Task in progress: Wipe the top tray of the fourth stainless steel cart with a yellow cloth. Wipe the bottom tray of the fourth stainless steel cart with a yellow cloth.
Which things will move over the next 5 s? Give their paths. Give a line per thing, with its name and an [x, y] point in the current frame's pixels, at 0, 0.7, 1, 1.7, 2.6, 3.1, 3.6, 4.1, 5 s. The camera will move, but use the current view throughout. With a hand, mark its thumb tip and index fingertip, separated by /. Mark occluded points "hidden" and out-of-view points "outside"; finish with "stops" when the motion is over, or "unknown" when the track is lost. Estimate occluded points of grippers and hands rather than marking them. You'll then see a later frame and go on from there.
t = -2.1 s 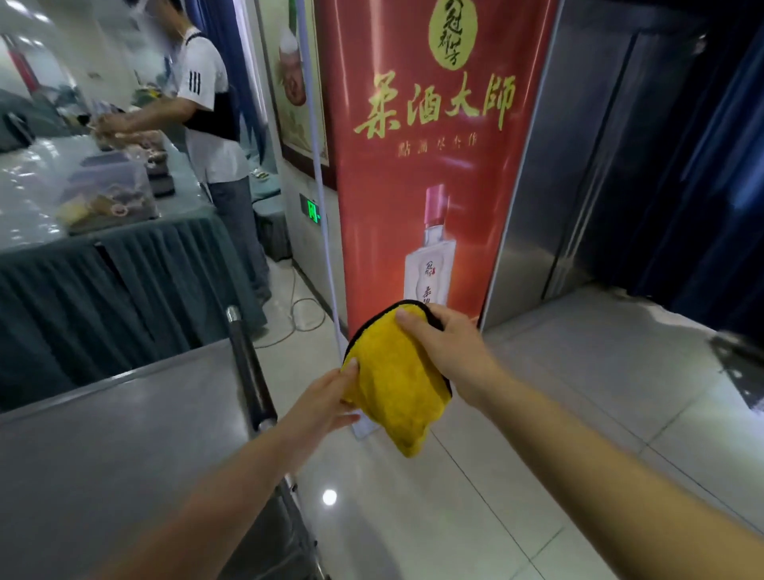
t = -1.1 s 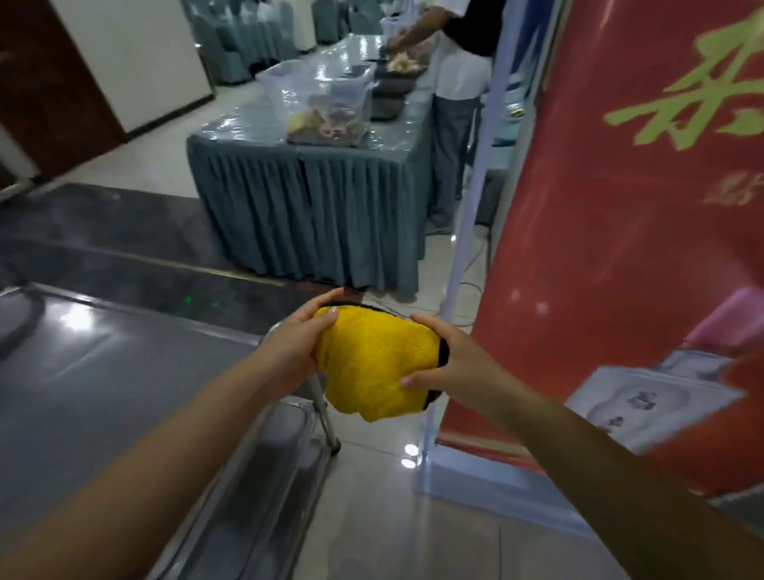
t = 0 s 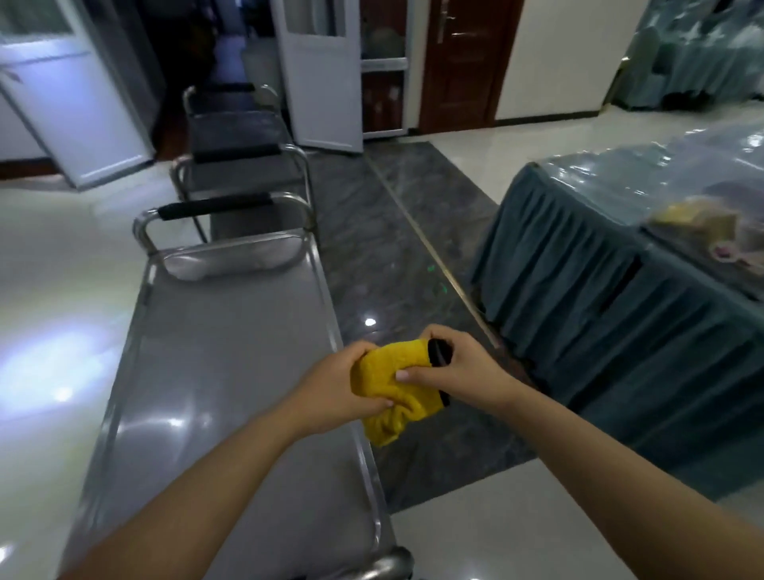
yellow cloth with black trim: [398, 385] [402, 377] [465, 338] [450, 283] [384, 274] [391, 355] [344, 407] [336, 424] [326, 487]
left hand: [396, 403]/[388, 356] [386, 384]/[351, 333] [434, 355]/[400, 327] [420, 314]/[395, 294] [398, 317]/[368, 321] [419, 405]/[402, 418] [379, 479]/[369, 495] [361, 490]/[353, 524] [354, 486]/[345, 543]
right hand: [396, 378]/[414, 362] [412, 378]/[397, 342] [475, 342]/[458, 312] [454, 282]/[436, 264] [385, 272]/[363, 272] [391, 350]/[372, 358] [350, 400]/[335, 406] [347, 427]/[334, 435] [345, 496]/[329, 507]

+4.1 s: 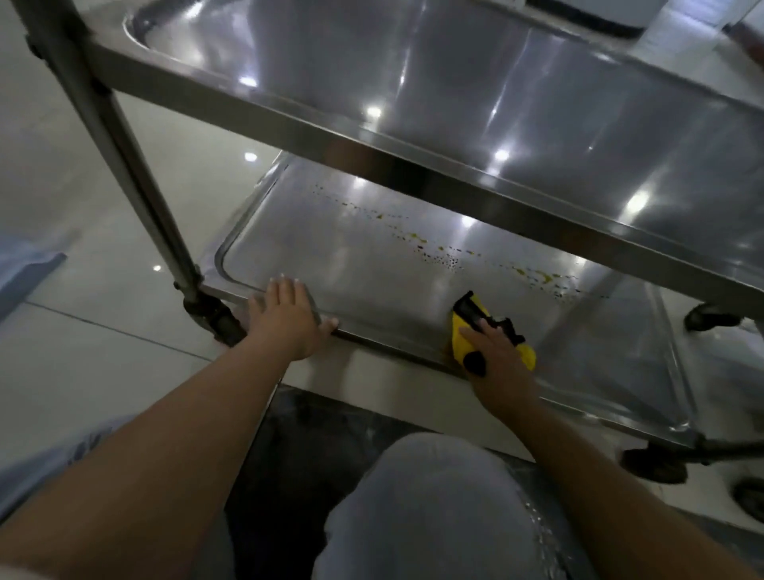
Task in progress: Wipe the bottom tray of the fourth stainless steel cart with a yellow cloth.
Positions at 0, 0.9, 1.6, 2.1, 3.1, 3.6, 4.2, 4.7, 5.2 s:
yellow cloth with black trim: [487, 338] [382, 267] [381, 239] [394, 241] [428, 249] [544, 313] [481, 278] [598, 297] [580, 358]
left hand: [337, 316]/[299, 274] [353, 315]/[288, 261] [346, 306]/[302, 247] [343, 291]/[289, 248] [350, 290]/[321, 246] [372, 290]/[345, 262] [485, 343]/[430, 283] [483, 345]/[432, 283] [516, 348]/[471, 299]
right hand: [468, 364]/[465, 325] [348, 293]/[351, 263] [347, 250]/[355, 231] [378, 258]/[379, 234] [399, 272]/[412, 248] [540, 330]/[551, 309] [457, 301]/[453, 279] [577, 312]/[578, 298] [583, 387]/[579, 360]

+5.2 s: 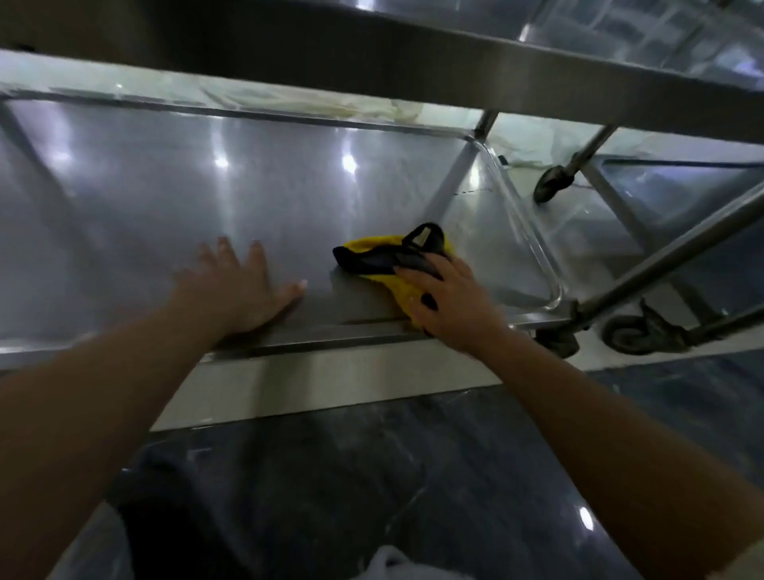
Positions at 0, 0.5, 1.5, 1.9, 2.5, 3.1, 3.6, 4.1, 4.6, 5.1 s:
yellow cloth with black trim: [400, 265] [376, 239] [368, 220] [464, 168] [409, 165] [444, 259] [376, 245] [45, 276] hidden hidden
left hand: [308, 280]/[257, 241] [361, 308]/[308, 250] [354, 299]/[292, 236] [354, 298]/[295, 234] [346, 305]/[296, 240] [346, 305]/[305, 239] [124, 336]/[109, 270] outside unknown
right hand: [412, 297]/[401, 269] [373, 273]/[369, 251] [371, 253]/[360, 232] [455, 191]/[455, 176] [418, 194]/[407, 174] [457, 296]/[445, 272] [367, 285]/[362, 253] [80, 334]/[35, 302] unknown

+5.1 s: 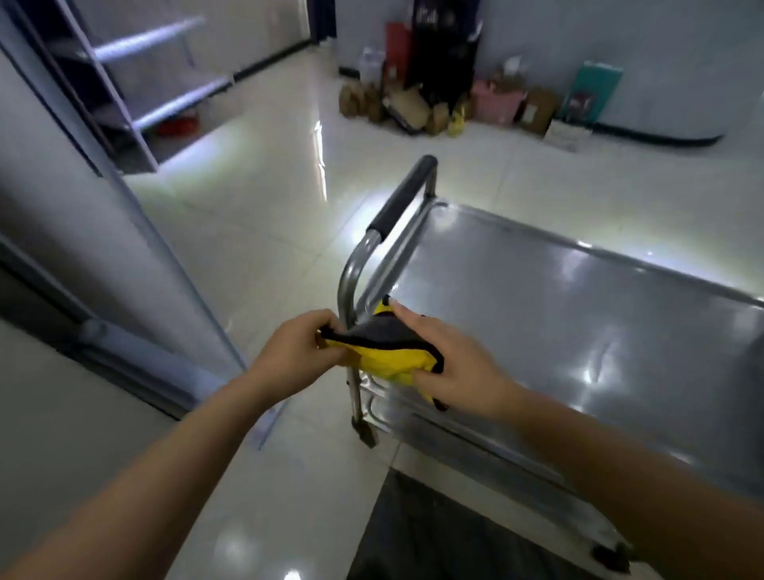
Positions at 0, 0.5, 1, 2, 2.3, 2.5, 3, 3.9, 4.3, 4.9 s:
yellow cloth with black trim: [386, 350] [388, 215] [292, 130] [420, 87] [440, 93] [478, 83] [512, 170] [476, 260] [470, 229] [445, 167]
left hand: [345, 351]/[341, 344] [328, 146]/[318, 136] [261, 26]/[263, 38] [437, 31]/[443, 44] [474, 37]/[478, 55] [526, 24]/[523, 27] [492, 159]/[495, 157] [491, 242]/[488, 238] [490, 211]/[503, 215] [488, 170]/[515, 184]
right hand: [403, 369]/[394, 298] [415, 189]/[398, 159] [350, 75]/[347, 41] [466, 75]/[472, 77] [497, 78]/[504, 81] [545, 52]/[555, 43] [497, 195]/[516, 174] [478, 278]/[487, 295] [476, 236]/[491, 247] [423, 153]/[439, 162]

